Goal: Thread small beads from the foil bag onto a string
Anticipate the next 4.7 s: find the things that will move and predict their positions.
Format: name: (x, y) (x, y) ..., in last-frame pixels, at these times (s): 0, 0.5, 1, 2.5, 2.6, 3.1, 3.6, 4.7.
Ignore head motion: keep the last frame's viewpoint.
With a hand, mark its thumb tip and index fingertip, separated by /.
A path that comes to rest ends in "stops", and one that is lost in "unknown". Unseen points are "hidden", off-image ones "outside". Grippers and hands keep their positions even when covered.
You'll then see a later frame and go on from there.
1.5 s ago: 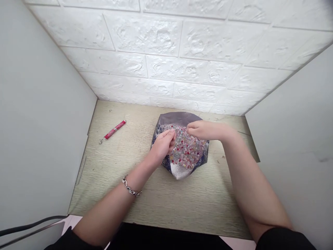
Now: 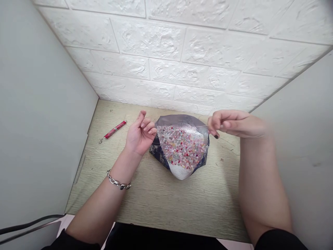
thin clear beading string: (181, 126) (180, 126) (162, 123) (164, 125) (164, 125) (167, 126) (176, 133) (180, 134)
left hand: (143, 113)/(145, 113) (149, 114)/(152, 113) (156, 116)/(158, 114) (165, 121)/(163, 125) (165, 121)/(163, 125) (168, 123)/(166, 126) (178, 131)/(176, 134) (181, 135)/(182, 138)
right hand: (221, 125)/(214, 129) (215, 124)/(213, 129) (199, 136)/(193, 139) (190, 141)/(181, 144) (189, 141)/(181, 144) (183, 143)/(183, 145) (179, 143)/(177, 145) (185, 138)/(184, 133)

